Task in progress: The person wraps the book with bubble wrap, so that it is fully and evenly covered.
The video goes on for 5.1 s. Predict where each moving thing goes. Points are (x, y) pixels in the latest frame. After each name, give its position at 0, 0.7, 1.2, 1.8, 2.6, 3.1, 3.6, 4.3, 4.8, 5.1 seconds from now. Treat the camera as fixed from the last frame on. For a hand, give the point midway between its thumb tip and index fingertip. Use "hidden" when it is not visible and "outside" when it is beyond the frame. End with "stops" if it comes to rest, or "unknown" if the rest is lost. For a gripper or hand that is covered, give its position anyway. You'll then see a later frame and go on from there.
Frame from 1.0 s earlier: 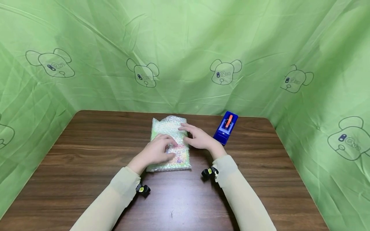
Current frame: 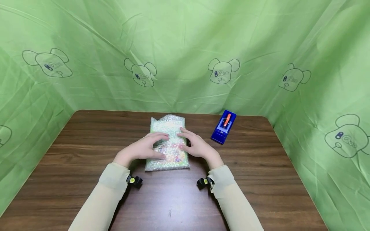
right hand: (177, 141) (177, 141) (177, 140) (177, 140) (178, 141) (188, 138) (217, 124) (229, 126) (228, 130) (224, 132)

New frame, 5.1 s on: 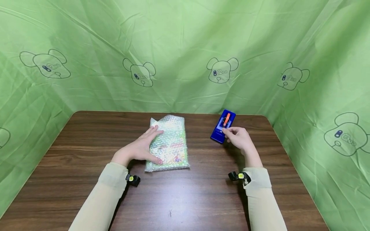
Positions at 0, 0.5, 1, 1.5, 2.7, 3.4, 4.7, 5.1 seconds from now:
strip of clear tape: (222, 128) (221, 128) (222, 125) (222, 126) (219, 133) (219, 134) (217, 140) (216, 140)
right hand: (223, 132) (222, 131) (223, 128) (222, 128) (217, 138) (217, 138) (217, 145) (217, 145)

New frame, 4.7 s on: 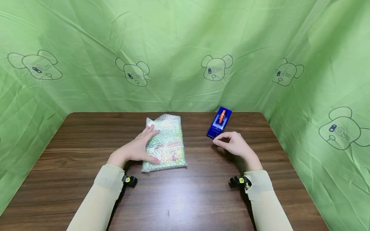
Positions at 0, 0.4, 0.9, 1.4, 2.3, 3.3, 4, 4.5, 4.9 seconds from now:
strip of clear tape: (214, 139) (213, 138) (211, 137) (207, 137) (200, 139) (186, 135) (174, 129) (170, 128) (168, 130)
right hand: (214, 143) (214, 143) (212, 140) (208, 141) (199, 141) (186, 136) (173, 132) (169, 131) (168, 133)

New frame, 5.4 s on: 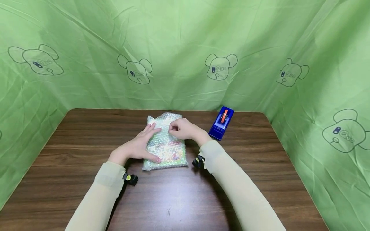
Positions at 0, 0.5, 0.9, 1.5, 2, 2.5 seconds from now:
right hand: (170, 133) (170, 135) (173, 134) (177, 131) (180, 132) (181, 133)

